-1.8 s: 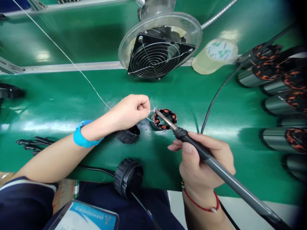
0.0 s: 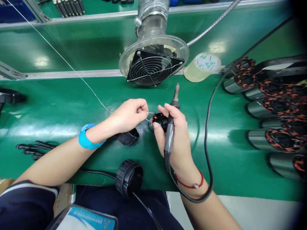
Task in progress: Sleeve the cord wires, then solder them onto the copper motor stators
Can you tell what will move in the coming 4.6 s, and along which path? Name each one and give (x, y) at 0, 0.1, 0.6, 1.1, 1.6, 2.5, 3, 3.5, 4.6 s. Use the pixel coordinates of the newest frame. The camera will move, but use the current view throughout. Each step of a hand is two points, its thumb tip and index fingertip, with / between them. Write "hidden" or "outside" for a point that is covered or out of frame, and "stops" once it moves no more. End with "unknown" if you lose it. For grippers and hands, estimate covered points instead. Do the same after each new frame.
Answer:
grey and black soldering iron: (170, 131) (171, 132) (168, 130) (180, 132) (172, 133) (199, 173) (197, 173) (197, 172) (174, 137)
left hand: (145, 114)/(145, 117) (145, 114)/(145, 117) (144, 114)/(141, 115) (149, 121)/(147, 125) (144, 121)/(145, 126) (144, 119)/(146, 125) (144, 117)/(145, 123) stops
right hand: (154, 125)/(162, 106) (154, 125)/(162, 107) (153, 126)/(162, 108) (155, 123)/(171, 106) (155, 126)/(160, 108) (169, 153)/(180, 148) (168, 152)/(179, 147) (167, 152)/(179, 147) (159, 128)/(165, 110)

